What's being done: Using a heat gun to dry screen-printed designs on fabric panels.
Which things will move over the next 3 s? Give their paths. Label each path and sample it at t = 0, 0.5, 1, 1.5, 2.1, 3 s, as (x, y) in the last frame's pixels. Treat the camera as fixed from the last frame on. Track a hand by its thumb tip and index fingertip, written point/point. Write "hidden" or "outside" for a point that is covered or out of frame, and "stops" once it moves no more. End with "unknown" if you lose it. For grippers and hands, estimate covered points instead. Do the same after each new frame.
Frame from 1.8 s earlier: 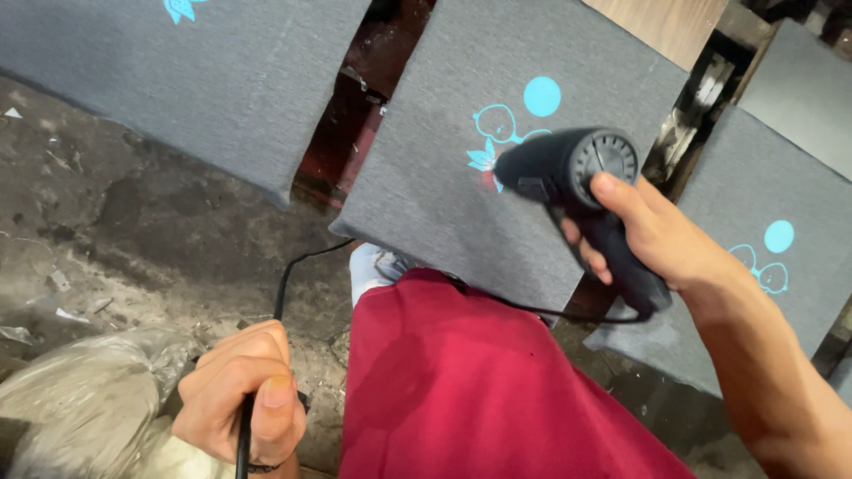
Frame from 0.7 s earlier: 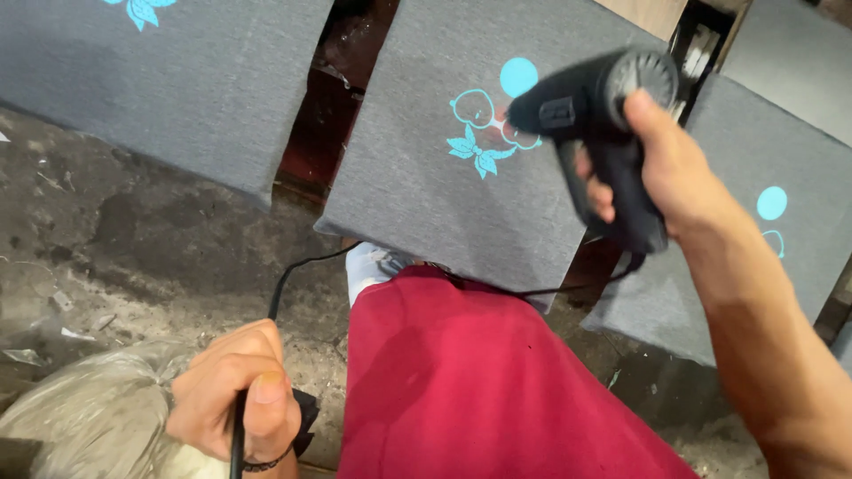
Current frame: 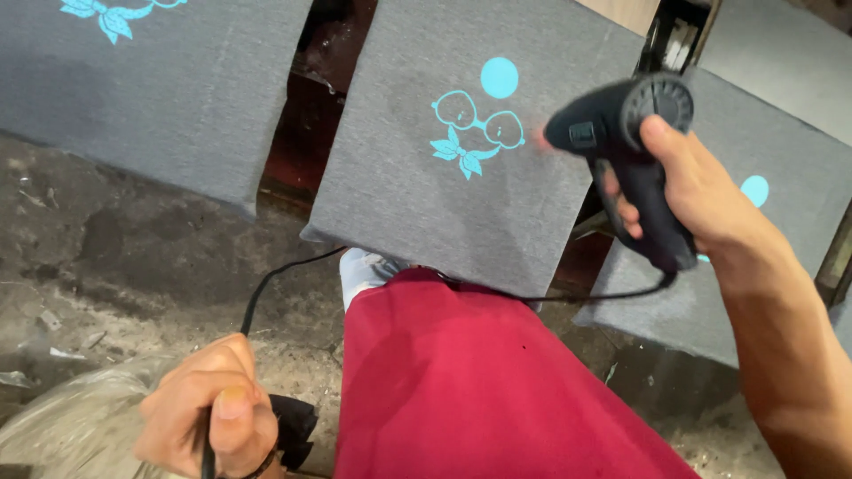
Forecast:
black heat gun: (628, 144) (581, 98) (581, 44) (603, 63) (598, 68) (510, 64)
black power cord: (264, 282) (263, 287) (247, 284) (234, 284) (221, 295) (223, 295)
left hand: (239, 380)/(257, 403) (243, 383)/(261, 404) (226, 384)/(249, 405) (204, 388)/(231, 411) (188, 399)/(219, 418) (191, 396)/(222, 419)
right hand: (640, 115)/(611, 192) (613, 59)/(560, 148) outside/(557, 52) outside/(572, 62) outside/(572, 73) (525, 23)/(495, 111)

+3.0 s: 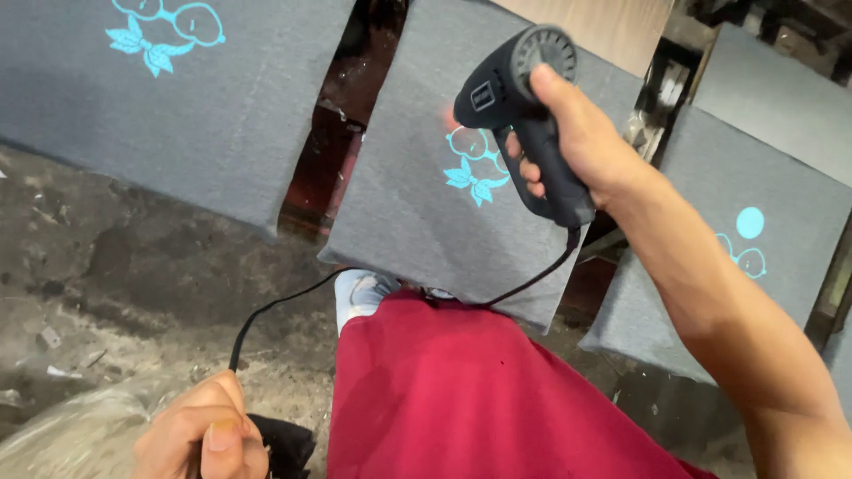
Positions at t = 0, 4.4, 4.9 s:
black heat gun: (523, 106) outside outside
black power cord: (256, 315) outside outside
left hand: (226, 413)/(248, 438) outside outside
right hand: (538, 72)/(508, 147) outside/(66, 36) outside

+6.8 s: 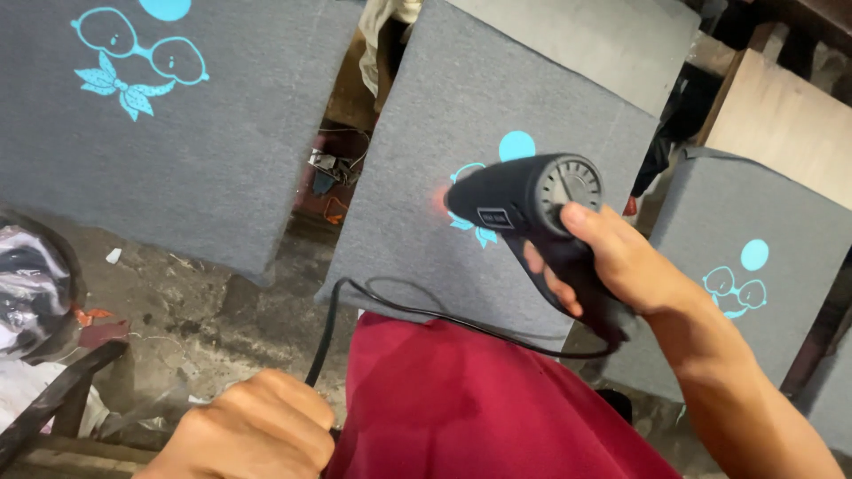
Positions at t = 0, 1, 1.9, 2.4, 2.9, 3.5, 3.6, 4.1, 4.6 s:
black heat gun: (539, 220) (581, 222) (588, 251) (640, 256) (626, 240) (617, 182) (607, 170) (626, 162) (636, 179)
black power cord: (341, 283) (378, 278) (384, 294) (397, 296) (412, 292) (388, 289) (388, 286) (368, 296) (379, 291)
left hand: (248, 475)/(290, 445) (359, 468)/(273, 460) outside/(279, 474) (368, 474)/(296, 466) (373, 474)/(295, 457) (355, 456)/(291, 457) (357, 466)/(298, 452) (337, 457)/(280, 454) (343, 477)/(284, 461)
right hand: (565, 201)/(538, 266) (611, 208)/(572, 270) (618, 237)/(595, 308) (657, 252)/(624, 305) (675, 228)/(614, 289) (641, 163)/(594, 233) (634, 151)/(586, 217) (646, 145)/(600, 210) (658, 170)/(617, 226)

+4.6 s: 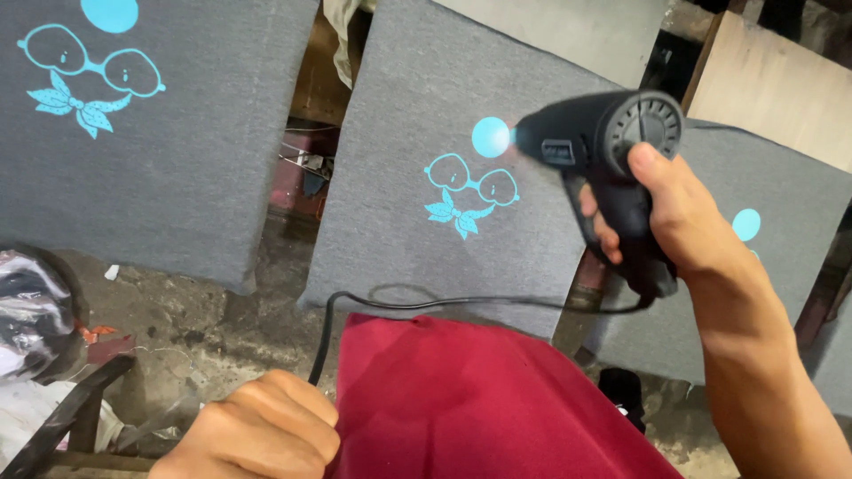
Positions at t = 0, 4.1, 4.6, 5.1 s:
black heat gun: (607, 160) hidden hidden outside
right hand: (627, 149)/(594, 209) (687, 239)/(737, 208) outside/(851, 237) outside/(497, 477)

